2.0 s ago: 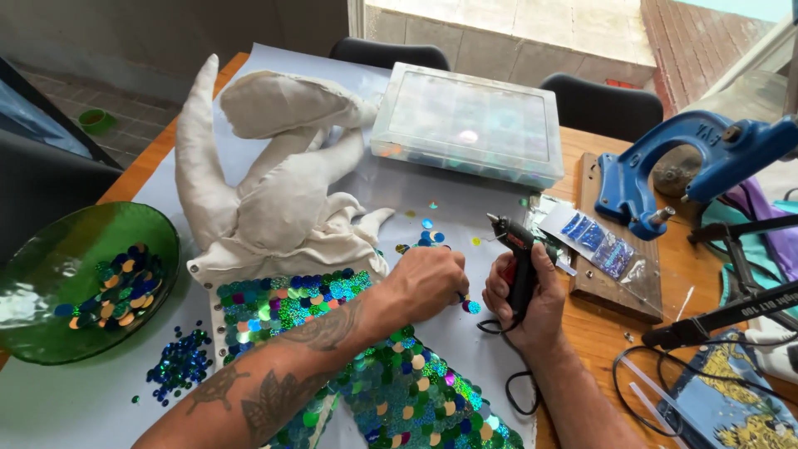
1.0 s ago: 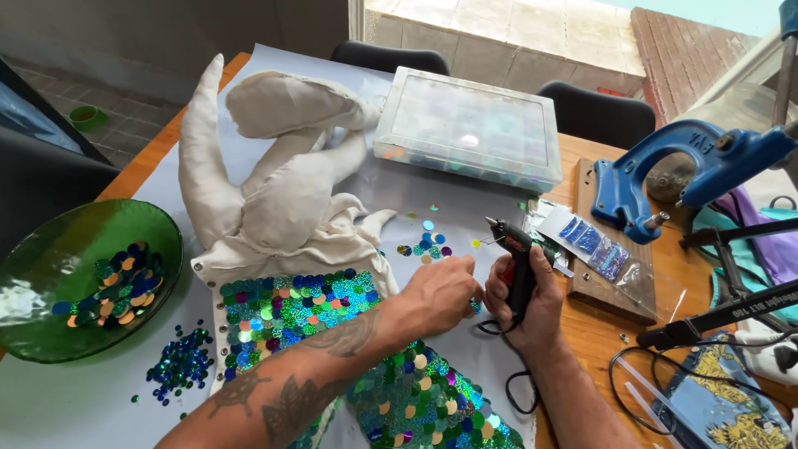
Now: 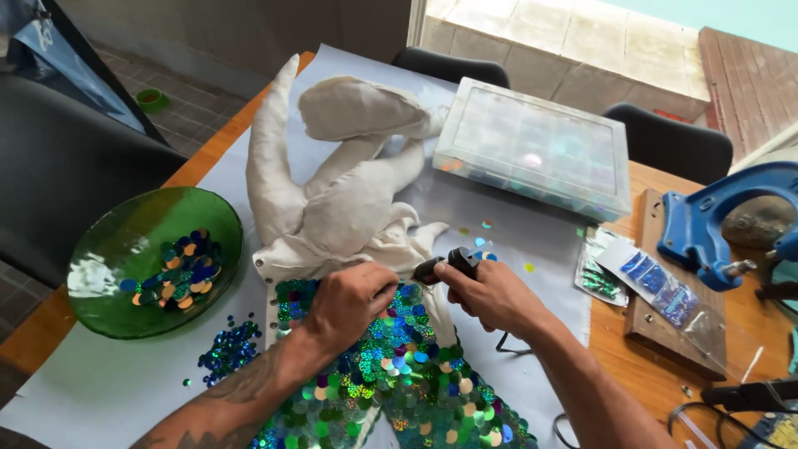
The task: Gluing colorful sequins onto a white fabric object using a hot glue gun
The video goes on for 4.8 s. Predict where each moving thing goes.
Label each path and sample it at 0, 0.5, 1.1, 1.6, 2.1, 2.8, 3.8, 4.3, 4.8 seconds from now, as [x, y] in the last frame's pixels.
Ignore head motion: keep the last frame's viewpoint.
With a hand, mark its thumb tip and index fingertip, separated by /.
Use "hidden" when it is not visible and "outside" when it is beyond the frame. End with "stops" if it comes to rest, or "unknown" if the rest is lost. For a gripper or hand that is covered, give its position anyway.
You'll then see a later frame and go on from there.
black hot glue gun: [454, 266] [449, 264] [484, 279] [544, 289] [543, 295] [573, 287] [569, 286] [513, 291] [454, 269]
teal sequin: hidden hidden hidden hidden hidden hidden [489, 269] [447, 270] [399, 271]
left hand: [397, 289]/[396, 287] [399, 280]/[397, 282] [395, 283]/[396, 288] [381, 310]/[402, 276] [377, 292]/[389, 299] [443, 260]/[447, 262] [491, 276]/[496, 272] [412, 277]/[407, 280] [398, 277]/[391, 275]
right hand: [436, 264]/[456, 304] [429, 264]/[452, 306] [469, 275]/[475, 320] [559, 280]/[526, 310] [556, 286]/[521, 314] [596, 284]/[549, 293] [588, 282]/[541, 294] [508, 291]/[494, 323] [434, 266]/[450, 310]

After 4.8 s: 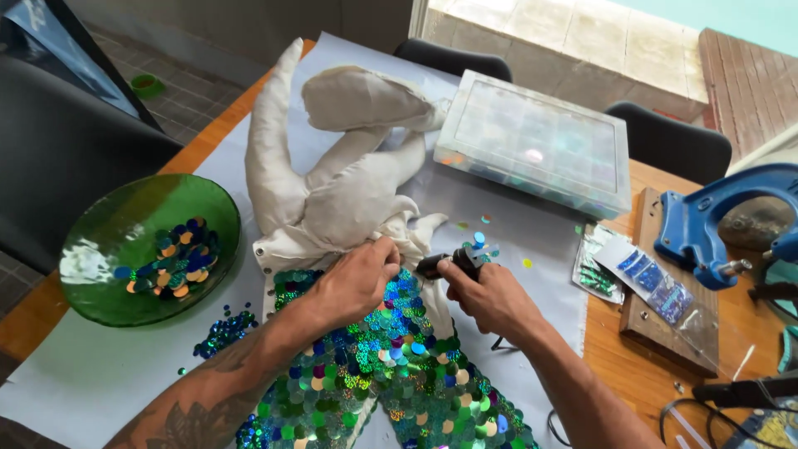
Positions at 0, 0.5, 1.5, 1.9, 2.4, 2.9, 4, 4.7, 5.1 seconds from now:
black hot glue gun: [458, 263] [459, 260] [477, 273] [553, 303] [564, 303] [601, 293] [588, 295] [570, 298] [451, 285]
teal sequin: [401, 264] [409, 263] [415, 267] [415, 274] [415, 281] hidden hidden hidden hidden
green glitter sequin: hidden hidden hidden hidden hidden hidden [506, 260] [373, 273] [286, 282]
left hand: [400, 270]/[394, 268] [406, 263]/[405, 266] [410, 268]/[410, 268] [384, 274]/[413, 271] [380, 281]/[414, 277] [485, 293]/[503, 294] [490, 272]/[503, 255] [378, 252]/[378, 251] [276, 292]/[277, 288]
right hand: [438, 260]/[452, 304] [442, 256]/[459, 300] [459, 272]/[466, 316] [567, 301]/[527, 322] [581, 301]/[536, 323] [624, 296]/[575, 298] [609, 289]/[560, 297] [586, 298]/[543, 311] [433, 294]/[428, 330]

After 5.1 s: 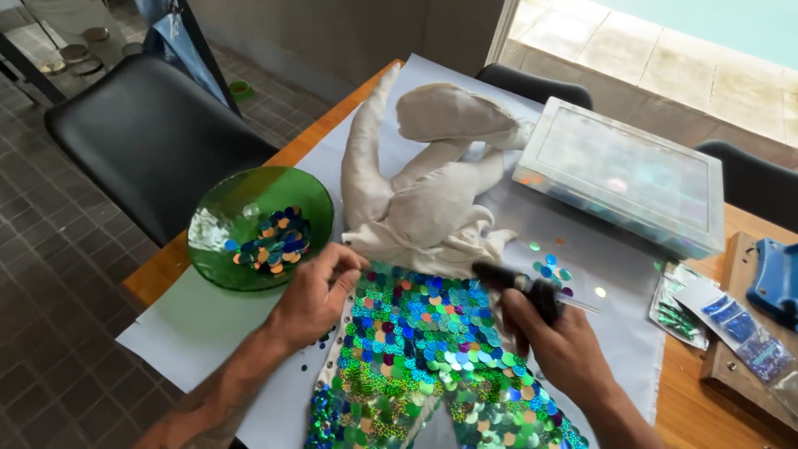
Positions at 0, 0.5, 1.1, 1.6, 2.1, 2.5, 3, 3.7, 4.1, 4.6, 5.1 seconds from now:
black hot glue gun: [526, 289] [539, 295] [485, 288] [423, 279] [412, 276] [412, 276] [419, 277] [497, 314] [413, 256] [387, 250] [426, 250]
left hand: [359, 275]/[360, 272] [366, 281]/[364, 279] [359, 265]/[357, 261] [357, 267]/[354, 265] [348, 266]/[347, 264] [351, 265]/[350, 264] [357, 260]/[355, 256] [367, 273]/[365, 265] [360, 270]/[360, 254] [356, 268]/[357, 257] [358, 266]/[336, 251]
right hand: [509, 295]/[498, 330] [511, 315]/[526, 304] [448, 298]/[460, 297] [401, 288]/[404, 305] [403, 280]/[412, 316] [402, 279]/[414, 317] [407, 281]/[420, 322] [490, 320]/[465, 343] [376, 273]/[394, 261] [369, 268]/[379, 253] [395, 255]/[405, 243]

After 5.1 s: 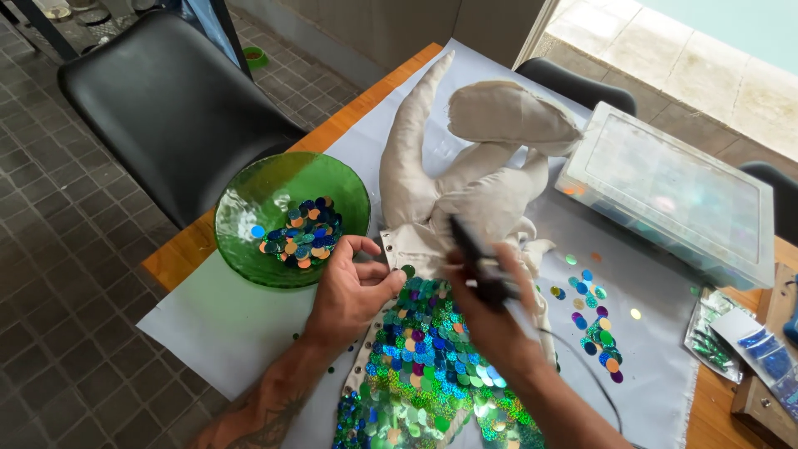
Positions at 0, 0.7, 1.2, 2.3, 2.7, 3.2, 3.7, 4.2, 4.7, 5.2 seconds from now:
black hot glue gun: [483, 268] outside outside [618, 357] [525, 319] [502, 308] [583, 338] [687, 371] [673, 396] [673, 396]
white fabric costume with sequins: [446, 347] [459, 345] [458, 344] [465, 350] [452, 349] [453, 349] [449, 344] [459, 342] [456, 346] [453, 347]
shiny blue sequin: hidden hidden hidden hidden hidden hidden hidden hidden [580, 321] [431, 275]
left hand: [403, 275]/[379, 256] [414, 269]/[414, 270] [412, 270]/[410, 267] [429, 284]/[421, 295] [423, 290]/[435, 282] [424, 289]/[424, 295] [417, 287]/[426, 278] [414, 288]/[422, 267] [423, 281]/[422, 281] [435, 277]/[413, 297]
right hand: [448, 270]/[459, 258] [717, 341]/[731, 355] outside [512, 338]/[518, 344] [466, 304]/[475, 335] [459, 300]/[472, 329] [578, 347]/[579, 328] [650, 393]/[642, 359] [582, 326]/[587, 321] [441, 276]/[450, 282]

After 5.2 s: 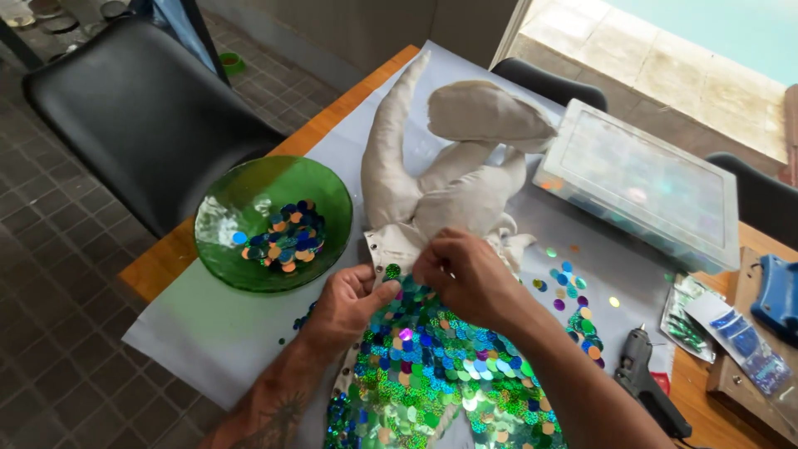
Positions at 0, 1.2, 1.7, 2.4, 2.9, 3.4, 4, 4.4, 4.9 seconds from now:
black hot glue gun: [640, 372] [640, 372] [640, 372] [557, 307] [468, 289] [465, 288] [570, 318] [635, 373] [639, 383]
left hand: [415, 275]/[394, 296] [403, 279]/[389, 296] [402, 270]/[402, 268] [409, 281]/[416, 268] [408, 288]/[397, 288] [405, 287]/[388, 284] [403, 286]/[392, 289] [403, 286]/[394, 281] [405, 287]/[404, 282]
right hand: [421, 274]/[430, 280] [489, 257]/[504, 253] [650, 430]/[672, 380] [551, 327]/[520, 327] [460, 304]/[473, 330] [455, 303]/[478, 334] [592, 346]/[603, 311] [632, 390]/[646, 367] [583, 285]/[577, 278]

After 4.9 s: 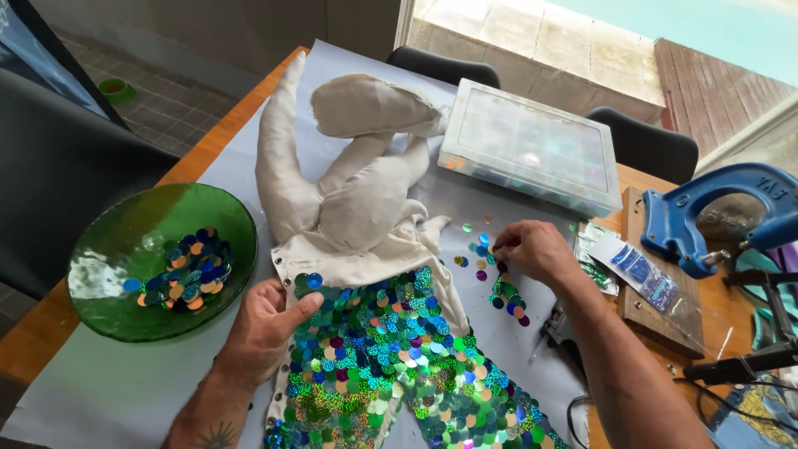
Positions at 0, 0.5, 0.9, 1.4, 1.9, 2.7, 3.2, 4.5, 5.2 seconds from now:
white fabric costume with sequins: [374, 334] [376, 333] [378, 336] [378, 335] [376, 337] [374, 344] [372, 347] [350, 350] [353, 353]
shiny green sequin: hidden hidden hidden hidden [505, 286] [512, 281] [508, 283] [318, 284] [320, 288]
left hand: [324, 297]/[323, 292] [324, 295]/[302, 304] [326, 296]/[324, 293] [324, 294]/[324, 283] [323, 296]/[302, 299] [324, 297]/[326, 280] [328, 296]/[324, 290] [329, 293]/[321, 300] [326, 295]/[318, 300]
right hand: [500, 255]/[495, 249] [502, 252]/[506, 256] [501, 256]/[506, 259] [508, 261]/[510, 261] [507, 292]/[510, 288] [519, 283]/[508, 283] [515, 288]/[506, 269] [320, 296]/[315, 295] [334, 290]/[331, 282]

